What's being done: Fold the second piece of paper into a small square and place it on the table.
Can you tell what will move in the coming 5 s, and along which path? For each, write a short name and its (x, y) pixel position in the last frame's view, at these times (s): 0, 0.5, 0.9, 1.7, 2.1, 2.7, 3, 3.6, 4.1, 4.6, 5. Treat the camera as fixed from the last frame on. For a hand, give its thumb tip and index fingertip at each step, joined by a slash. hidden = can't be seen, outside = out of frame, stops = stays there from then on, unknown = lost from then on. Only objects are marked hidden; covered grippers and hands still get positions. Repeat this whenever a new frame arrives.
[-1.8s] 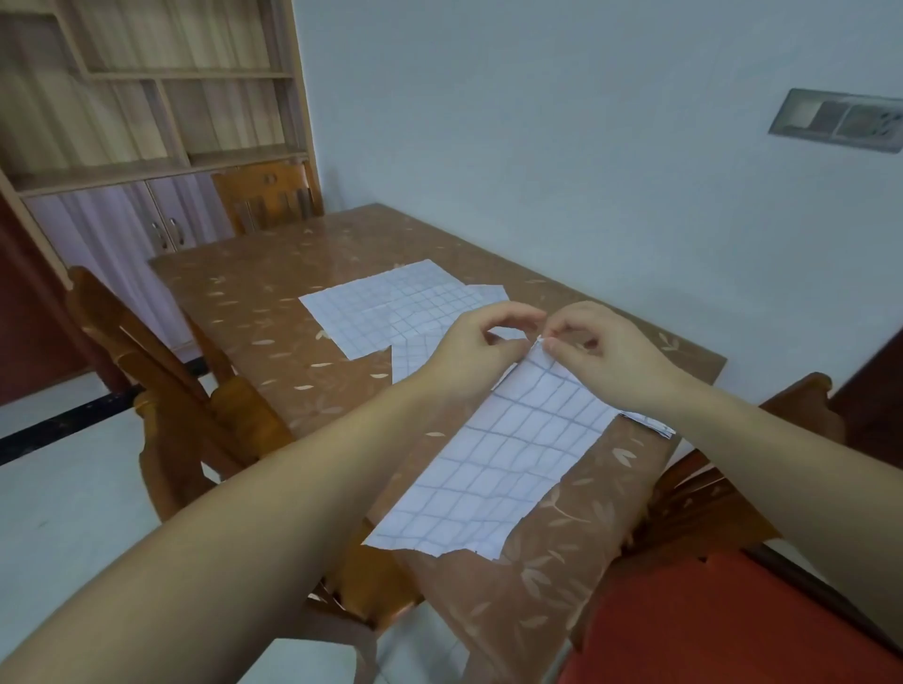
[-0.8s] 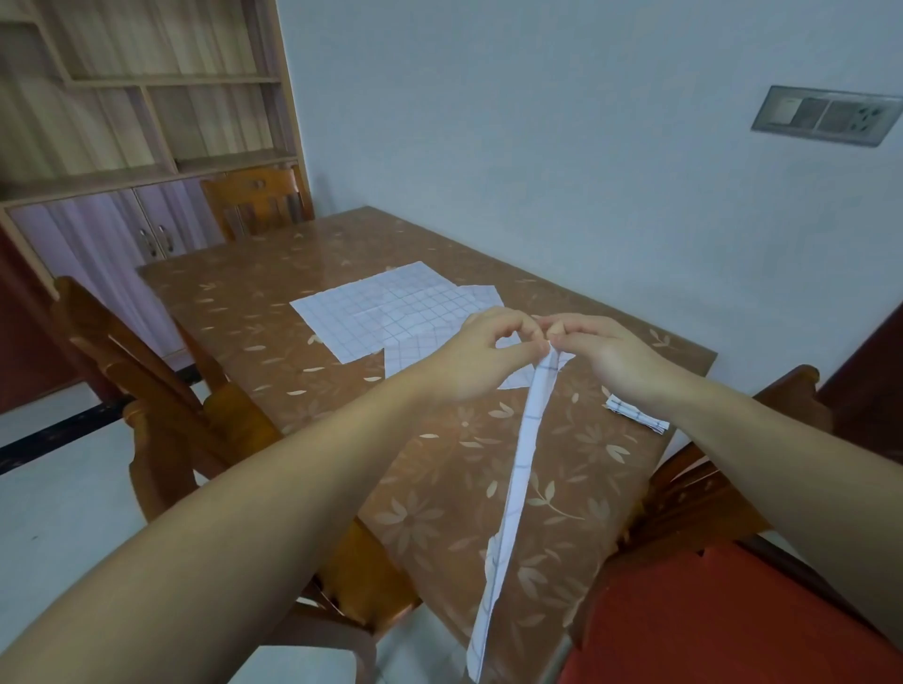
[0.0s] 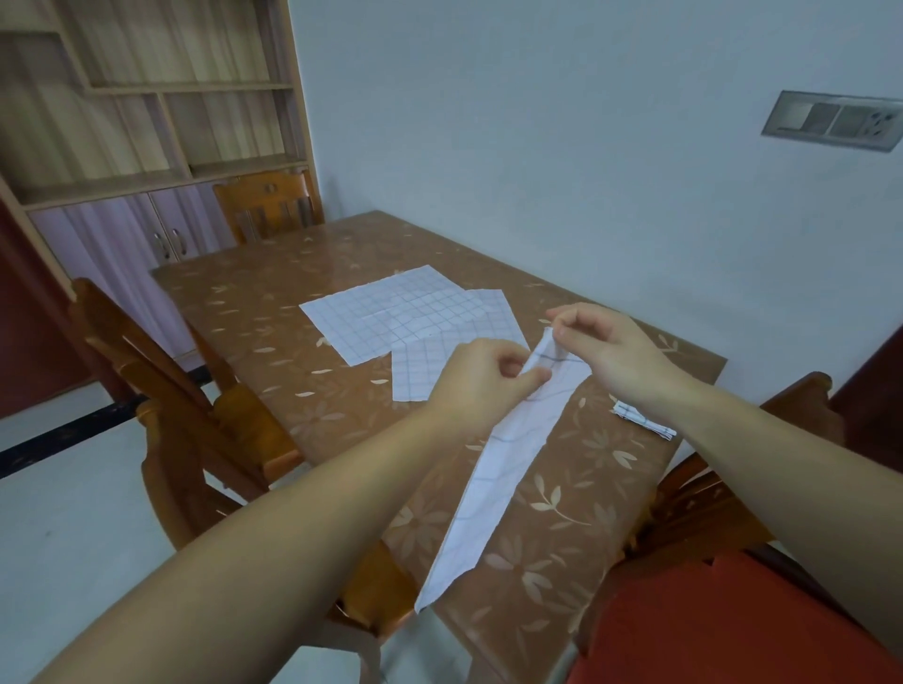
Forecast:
white checked paper sheet: (502, 463) (515, 453) (524, 448) (586, 420) (550, 434) (523, 446) (533, 431) (565, 407) (583, 424) (620, 485) (618, 452)
left hand: (550, 371)/(538, 375) (547, 370)/(542, 379) (551, 374)/(544, 379) (552, 387)/(543, 399) (532, 332)/(530, 360) (459, 352)/(460, 374) (460, 372)/(456, 357) (481, 316)/(485, 306) (576, 297)/(595, 290) (594, 352)/(591, 288) (598, 362)/(571, 383)
right hand: (555, 330)/(556, 345) (559, 327)/(552, 332) (559, 353)/(555, 342) (650, 254)/(646, 271) (591, 371)/(630, 333) (601, 398)/(600, 377) (614, 378)/(634, 342) (651, 375)/(652, 353) (636, 429)/(639, 407) (615, 365)/(648, 397) (664, 333)/(642, 330)

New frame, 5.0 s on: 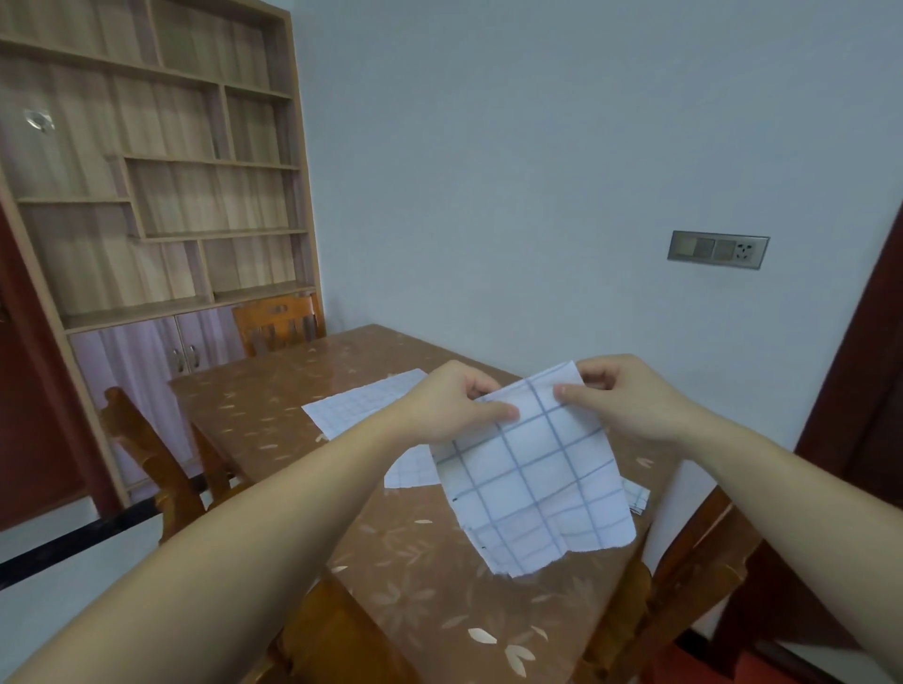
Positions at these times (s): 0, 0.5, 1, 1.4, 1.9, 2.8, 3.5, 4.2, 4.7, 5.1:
white checked paper sheet: (536, 472) (525, 453) (526, 432) (527, 412) (535, 454) (524, 406) (480, 413) (560, 356) (565, 394) (553, 387)
left hand: (516, 410)/(500, 425) (483, 365)/(486, 369) (481, 324)/(481, 359) (487, 350)/(495, 356) (485, 404)/(481, 406) (466, 360)/(474, 365) (478, 299)/(480, 317) (535, 337)/(540, 352) (515, 368)/(542, 361) (517, 328)/(533, 361)
right hand: (555, 388)/(544, 389) (574, 368)/(567, 376) (588, 316)/(568, 334) (568, 409)/(558, 404) (576, 402)/(590, 374) (601, 373)/(597, 375) (535, 453)/(551, 477) (576, 346)/(570, 355) (609, 377)/(593, 370) (612, 369)/(599, 379)

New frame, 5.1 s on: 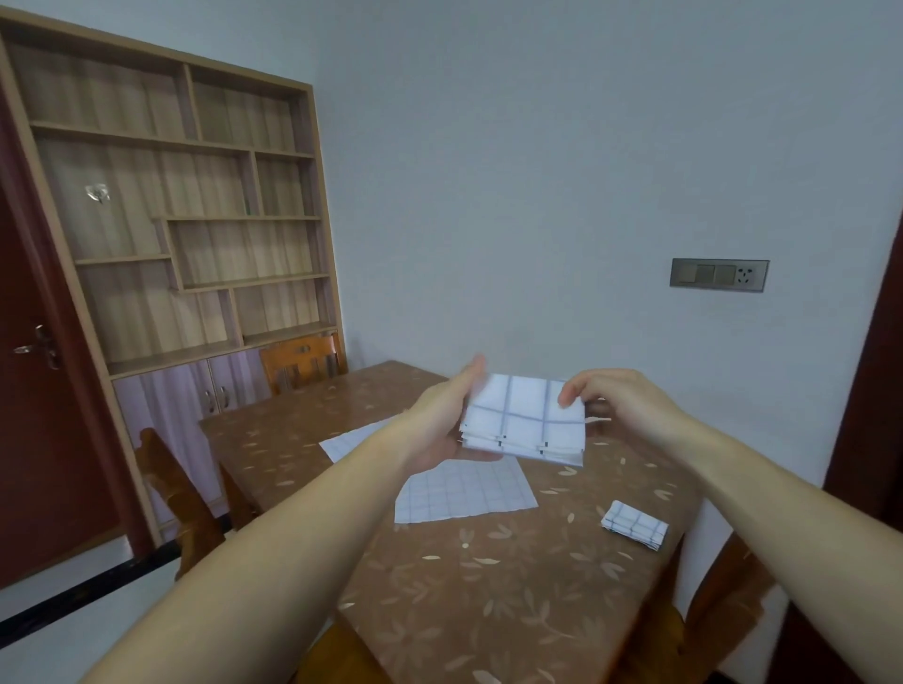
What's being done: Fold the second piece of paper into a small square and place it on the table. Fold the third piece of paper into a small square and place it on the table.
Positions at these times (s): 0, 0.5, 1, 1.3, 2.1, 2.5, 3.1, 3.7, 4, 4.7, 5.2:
white checked paper sheet: (525, 417) (524, 404) (520, 452) (518, 451) (467, 514) (435, 595) (416, 584) (391, 592) stops
left hand: (489, 363)/(507, 393) (492, 367)/(504, 376) (509, 387)/(510, 408) (508, 387)/(495, 421) (434, 487)/(432, 526) (403, 578)/(404, 577) (399, 612)/(400, 604) (362, 610)/(350, 608) (346, 552)/(345, 548) (342, 474)/(353, 468) (305, 448)/(316, 443)
right hand: (582, 399)/(565, 409) (540, 382)/(536, 392) (518, 402)/(519, 411) (532, 385)/(556, 421) (496, 467)/(505, 506) (456, 570)/(460, 587) (445, 570)/(440, 578) (420, 576)/(422, 579) (408, 542)/(419, 549) (396, 496)/(408, 494) (352, 462)/(375, 459)

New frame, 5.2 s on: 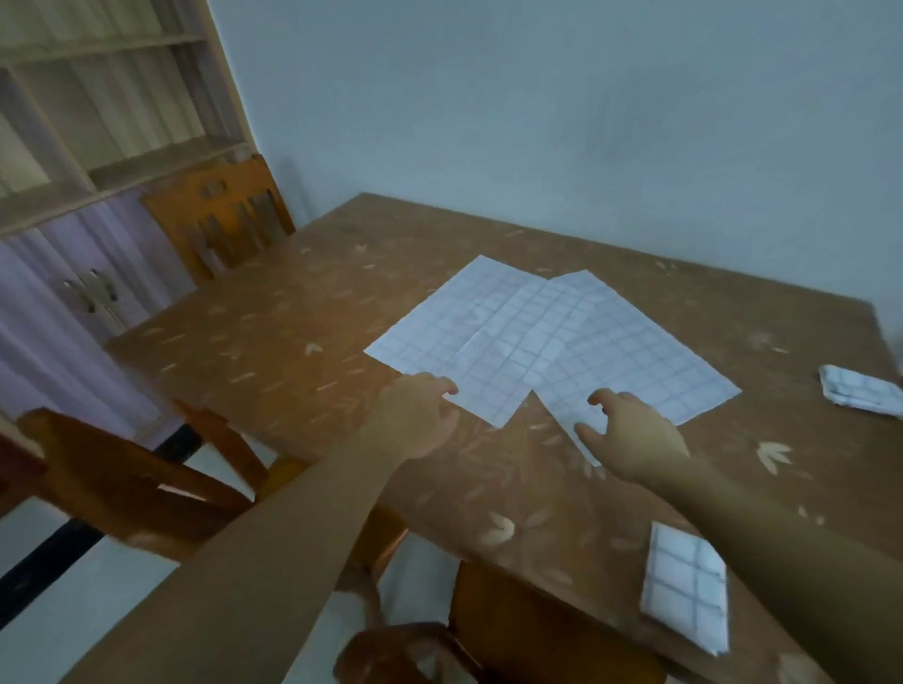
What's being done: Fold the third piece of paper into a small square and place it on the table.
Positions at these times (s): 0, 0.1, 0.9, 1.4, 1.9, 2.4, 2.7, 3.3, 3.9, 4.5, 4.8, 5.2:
white checked paper sheet: (480, 336) (480, 336) (480, 336) (480, 336) (475, 344) (435, 322) (358, 285) (218, 351) (428, 430) (434, 419) (419, 385) (433, 368)
left hand: (456, 404)/(456, 386) (415, 389)/(418, 378) (440, 333)/(455, 322) (472, 324)/(475, 304) (454, 319)/(452, 323) (434, 271)/(435, 275) (353, 231)/(342, 235) (107, 194)/(145, 220) (345, 370)/(373, 377) (358, 333)/(362, 323) (335, 291)/(341, 289) (342, 300)/(318, 232)
right hand: (572, 419)/(589, 398) (531, 409)/(554, 396) (489, 356)/(511, 338) (496, 338)/(523, 323) (510, 340)/(509, 343) (442, 301)/(459, 288) (387, 273)/(401, 288) (232, 225)/(249, 260) (509, 340)/(502, 359) (556, 346)/(541, 364) (553, 325)/(566, 320) (567, 317)/(562, 296)

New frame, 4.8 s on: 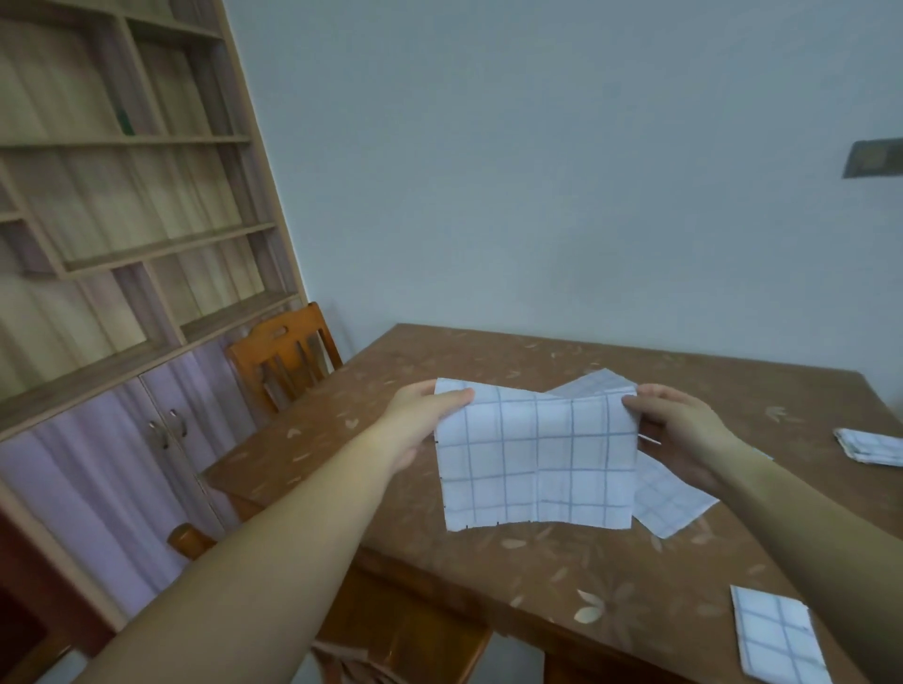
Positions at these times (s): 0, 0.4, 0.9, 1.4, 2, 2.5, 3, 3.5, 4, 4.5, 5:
white checked paper sheet: (536, 456) (541, 444) (538, 439) (558, 465) (564, 448) (486, 476) (504, 484) (531, 440) (554, 449) (551, 423) (546, 408)
left hand: (474, 395)/(471, 394) (470, 401)/(441, 358) (455, 391)/(459, 372) (537, 415)/(528, 402) (538, 366)/(520, 401) (527, 397)/(482, 424) (519, 422)/(485, 422) (415, 339)/(442, 368) (510, 403)/(517, 413) (515, 389)/(512, 388) (483, 387)/(469, 372)
right hand: (622, 403)/(632, 398) (632, 396)/(625, 383) (631, 391)/(630, 397) (560, 390)/(562, 398) (587, 322)/(582, 341) (564, 382)/(558, 353) (541, 442)/(565, 447) (557, 363)/(551, 386) (601, 401)/(592, 411) (612, 396)/(619, 366) (605, 371)/(604, 379)

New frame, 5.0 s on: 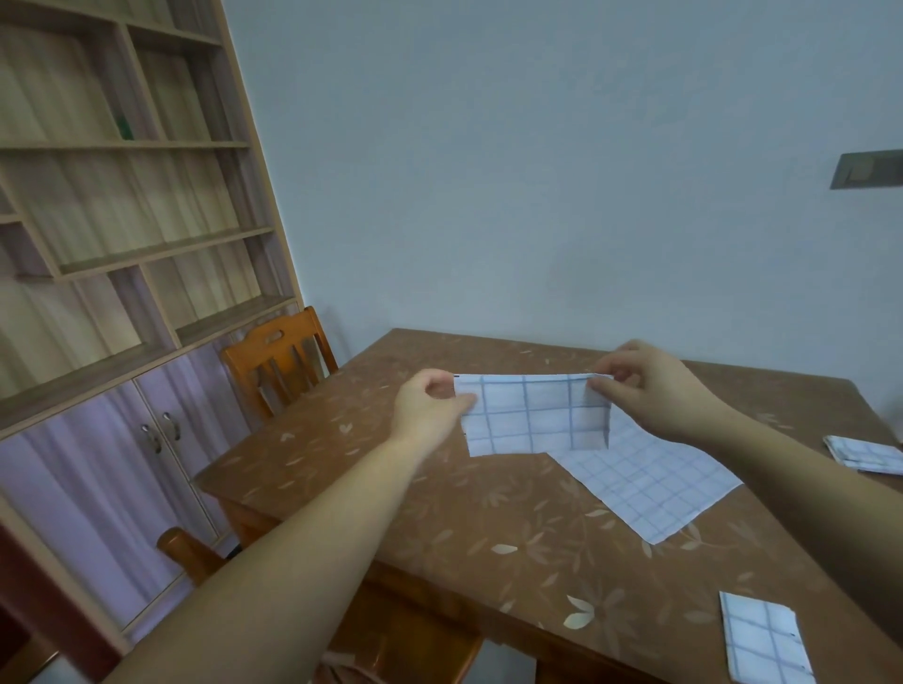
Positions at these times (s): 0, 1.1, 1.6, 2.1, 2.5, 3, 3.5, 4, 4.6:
white checked paper sheet: (533, 413) (531, 438) (564, 474) (584, 450) (554, 394) (555, 397) (570, 416) (560, 443) (566, 470)
left hand: (472, 392)/(459, 377) (510, 365)/(521, 370) (554, 417)/(545, 443) (537, 404)/(501, 452) (522, 369)/(512, 401) (509, 395)/(517, 401) (499, 403)/(510, 395) (527, 420)/(533, 424) (537, 419)/(534, 437)
right hand: (591, 376)/(591, 384) (572, 383)/(563, 383) (561, 365)/(567, 376) (578, 341)/(606, 381) (624, 312)/(563, 350) (578, 408)/(561, 403) (605, 403)/(594, 405) (612, 391)/(593, 401) (544, 401)/(576, 436)

